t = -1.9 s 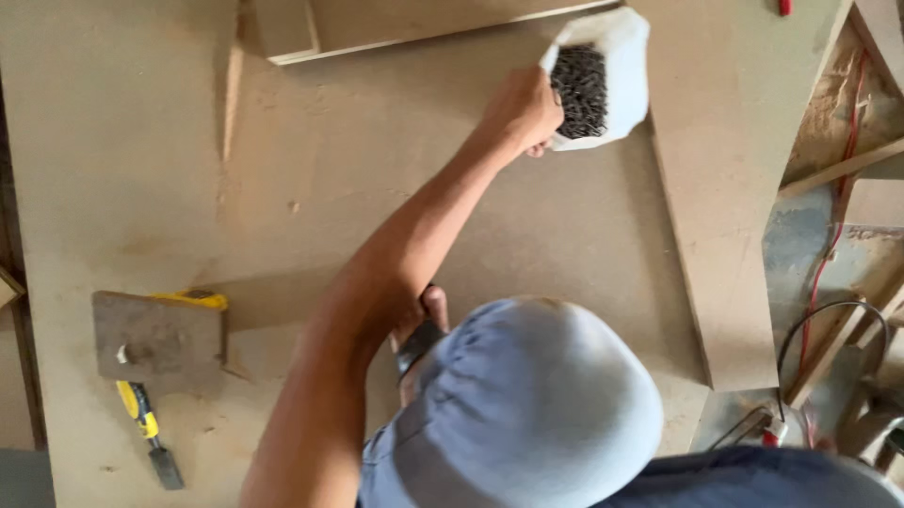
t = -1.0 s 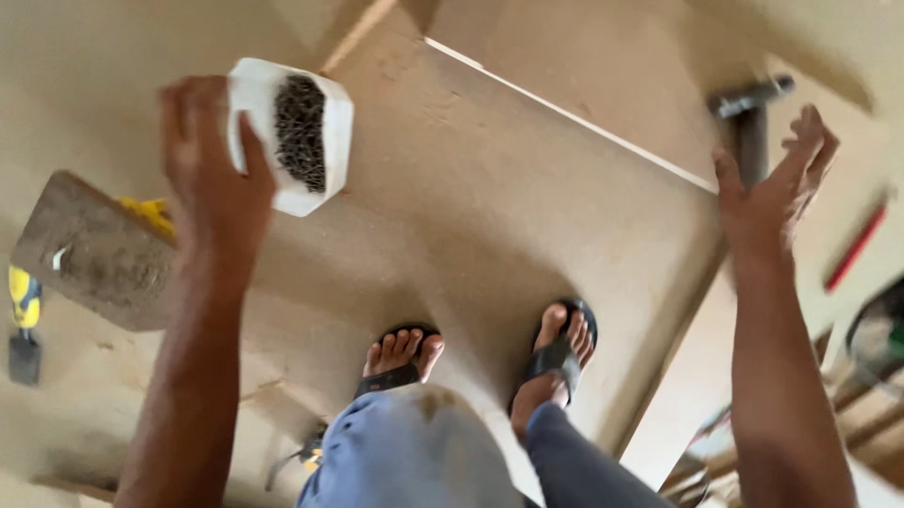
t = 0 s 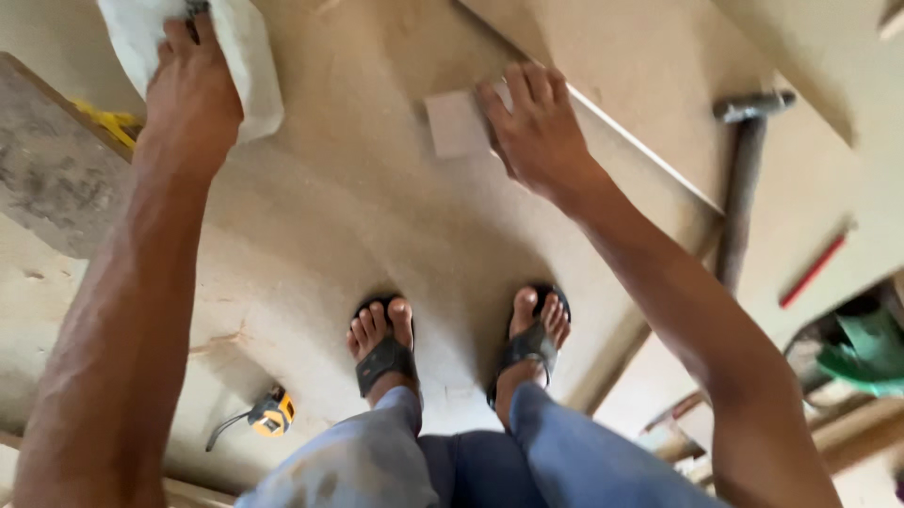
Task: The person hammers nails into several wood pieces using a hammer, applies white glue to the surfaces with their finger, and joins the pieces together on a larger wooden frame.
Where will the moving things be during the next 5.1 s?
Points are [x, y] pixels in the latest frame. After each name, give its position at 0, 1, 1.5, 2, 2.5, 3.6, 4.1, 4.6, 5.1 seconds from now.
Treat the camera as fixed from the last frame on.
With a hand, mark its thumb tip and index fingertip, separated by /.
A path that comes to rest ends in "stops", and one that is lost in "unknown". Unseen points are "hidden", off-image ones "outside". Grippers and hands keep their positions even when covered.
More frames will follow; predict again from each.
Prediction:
ball-peen hammer: [743, 183] [743, 183] [743, 183] [743, 183] [658, 138] [565, 184] [638, 199] [617, 229] [610, 224]
small rectangular wood piece: [480, 119] [462, 124] [464, 141] stops
handful of nails: hidden [337, 54] [363, 103] stops
left hand: [226, 86]/[198, 26] [331, 57]/[332, 54] [319, 52]/[321, 42] [360, 14]/[356, 9] [310, 56]/[319, 53] [353, 81]/[364, 65] [353, 73]/[349, 40] [513, 139]/[519, 127] [523, 126]/[521, 120]
right hand: [492, 146]/[483, 83] [467, 156]/[451, 90] [478, 135]/[478, 83] [690, 126]/[747, 103] [681, 87]/[679, 98] [566, 205]/[579, 201] [625, 224]/[635, 221] [590, 239]/[593, 237] [584, 249]/[591, 246]

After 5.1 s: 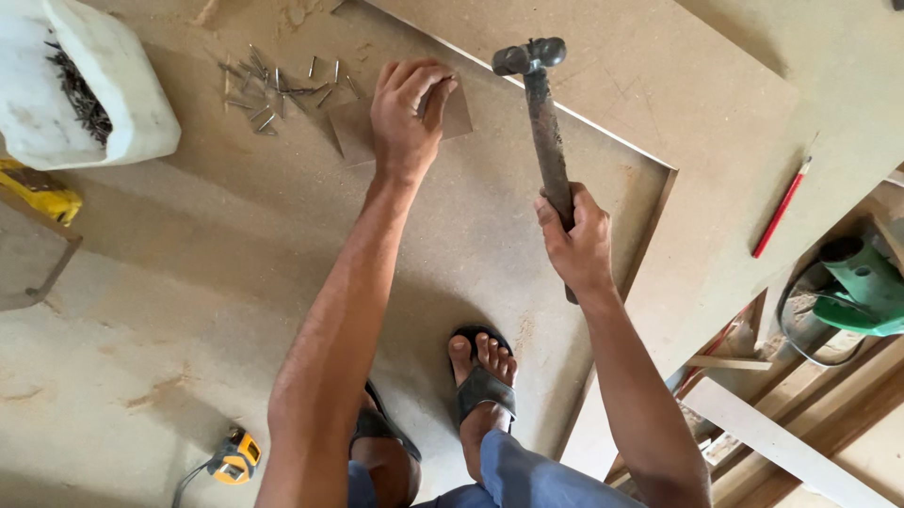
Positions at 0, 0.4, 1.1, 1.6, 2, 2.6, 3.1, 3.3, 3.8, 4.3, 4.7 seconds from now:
ball-peen hammer: [551, 158] [532, 167] [536, 131] [532, 119] [502, 145] [493, 172] [488, 167] [488, 166] [502, 170] [491, 187] [490, 183]
small rectangular wood piece: [400, 121] [400, 121] [400, 114] [401, 110] [399, 98] [423, 111] [416, 107] stops
left hand: [454, 80]/[451, 75] [455, 81]/[450, 76] [446, 83]/[446, 75] [404, 88]/[420, 47] [404, 88]/[419, 47] [477, 125]/[437, 73] [293, 102]/[284, 87] [330, 85]/[322, 73] [302, 69]/[303, 61] [344, 126]/[342, 117] [360, 105]/[360, 102]
right hand: [538, 201]/[545, 199] [525, 200]/[539, 198] [543, 182]/[560, 175] [543, 185]/[557, 175] [513, 184]/[532, 168] [521, 178]/[529, 184] [518, 177]/[525, 181] [514, 181]/[523, 183] [516, 187]/[525, 189] [509, 193]/[520, 195] [510, 195]/[520, 197]

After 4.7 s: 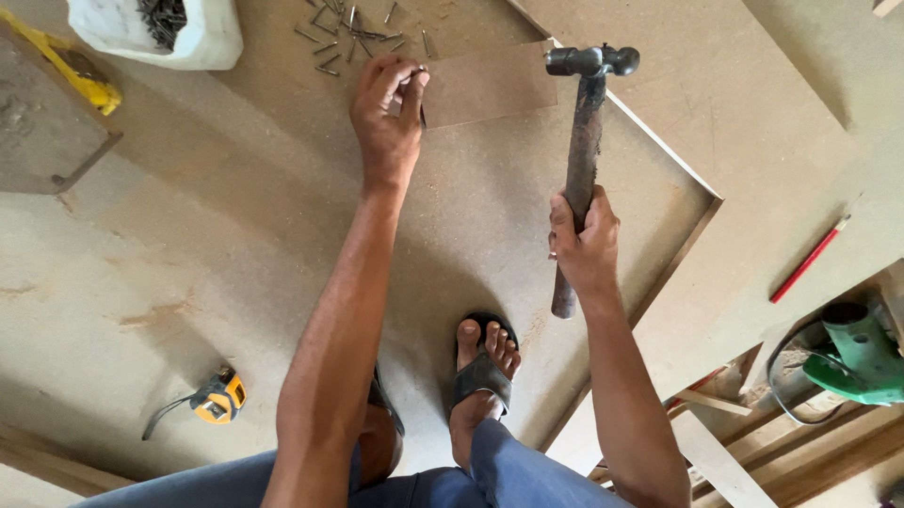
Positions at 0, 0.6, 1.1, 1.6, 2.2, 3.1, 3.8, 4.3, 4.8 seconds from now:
ball-peen hammer: [582, 172] [522, 151] [525, 125] [503, 119] [528, 120] [574, 173] [548, 193] [516, 162] [504, 148]
small rectangular wood piece: [487, 85] [487, 85] [473, 82] [467, 82] [471, 81] [482, 77] stops
left hand: [424, 74]/[424, 70] [432, 78]/[427, 69] [453, 87]/[414, 50] [461, 99]/[390, 29] [450, 83]/[395, 27] [419, 93]/[416, 80] [433, 97]/[430, 90] stops
right hand: [552, 197]/[561, 202] [519, 195]/[535, 185] [519, 183]/[534, 179] [505, 181]/[521, 174] [510, 169]/[524, 166] [548, 197]/[557, 202] [529, 220]/[539, 222] [519, 214]/[537, 199] [509, 213]/[532, 197]

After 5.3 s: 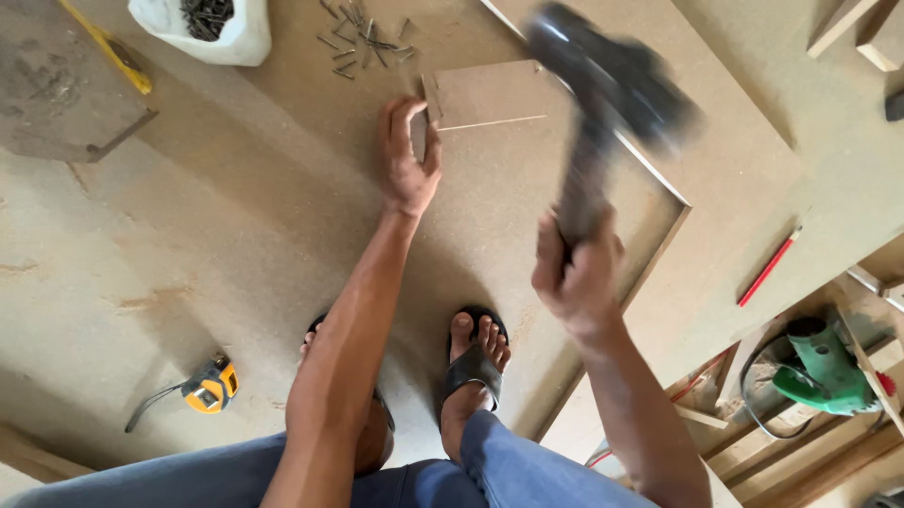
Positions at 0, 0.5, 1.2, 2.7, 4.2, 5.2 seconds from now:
ball-peen hammer: [588, 169] [631, 164] [537, 184] [525, 114] [535, 136] [539, 175]
small rectangular wood piece: [486, 95] [486, 95] [467, 86] [429, 103] stops
left hand: [428, 121]/[421, 104] [403, 133]/[404, 102] [431, 110]/[426, 101] [360, 13]/[355, 3] [474, 116]/[473, 109] [478, 121]/[474, 113]
right hand: [547, 217]/[556, 214] [567, 217]/[555, 214] [519, 205]/[532, 202] [518, 138]/[535, 133] [524, 156]/[541, 151] [537, 220]/[553, 214]

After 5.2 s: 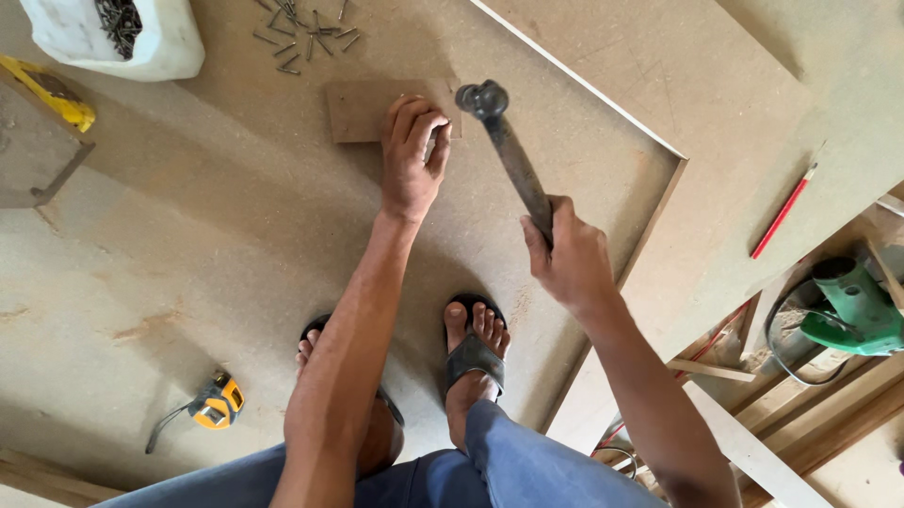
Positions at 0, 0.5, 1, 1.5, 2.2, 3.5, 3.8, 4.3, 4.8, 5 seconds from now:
ball-peen hammer: [521, 172] [577, 170] [580, 155] [513, 127] [516, 88] [516, 102] [518, 96] [479, 146] [494, 147] [453, 145]
small rectangular wood piece: [391, 111] [400, 101] [389, 99] [389, 90] [404, 104] [404, 104] [404, 104] [404, 104] [397, 105] [394, 94]
left hand: [449, 123]/[444, 116] [427, 144]/[429, 117] [409, 166]/[414, 121] [413, 160]/[416, 109] [280, 37]/[271, 23] [398, 102]/[394, 96] [399, 101]/[393, 95] [398, 102]/[388, 97] [415, 109]/[378, 81] [422, 116]/[351, 62]
right hand: [525, 221]/[541, 212] [560, 227]/[588, 210] [586, 203]/[567, 218] [511, 173]/[530, 159] [507, 114]/[526, 108] [506, 114]/[524, 109] [505, 119]/[520, 119] [492, 194]/[510, 183] [494, 206]/[508, 196] [474, 191]/[490, 184]

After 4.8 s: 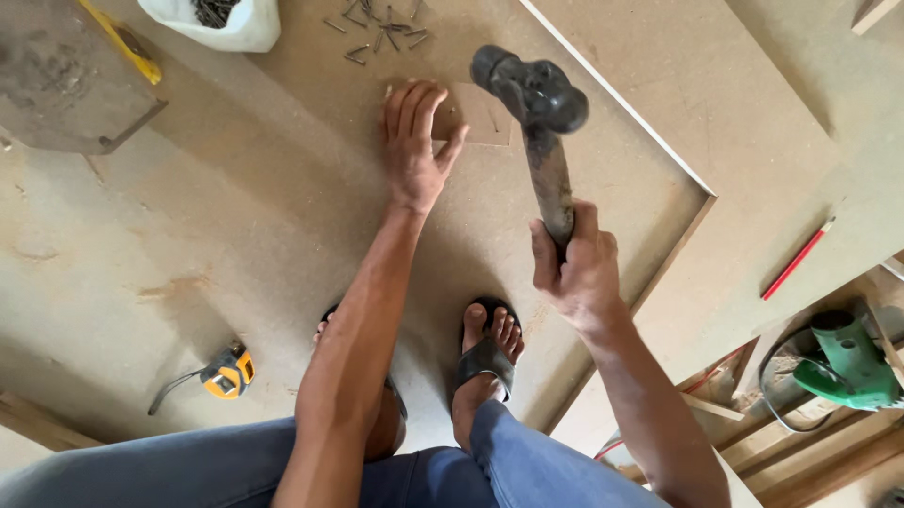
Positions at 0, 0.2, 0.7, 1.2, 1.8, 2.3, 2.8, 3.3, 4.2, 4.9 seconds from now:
ball-peen hammer: [548, 167] [505, 157] [498, 174] [494, 169] [510, 155] [583, 192] [571, 186] [557, 205] [557, 205] [577, 204]
small rectangular wood piece: [449, 113] [448, 103] [444, 109] [442, 111] [434, 102] [449, 121] outside [317, 107] [242, 118] [407, 96]
left hand: [467, 120]/[439, 89] [471, 127]/[418, 68] [463, 133]/[409, 71] [462, 133]/[405, 73] [461, 120]/[402, 62] [484, 163]/[449, 91] [422, 78]/outside [271, 89]/[344, 92] [152, 128]/[65, 120] [437, 128]/[445, 100]
right hand: [533, 220]/[547, 213] [513, 203]/[527, 199] [511, 206]/[513, 209] [493, 210]/[511, 200] [503, 194]/[518, 189] [573, 229]/[609, 208] [554, 177]/[582, 150] [454, 91]/[466, 40] outside [567, 213]/[605, 207]

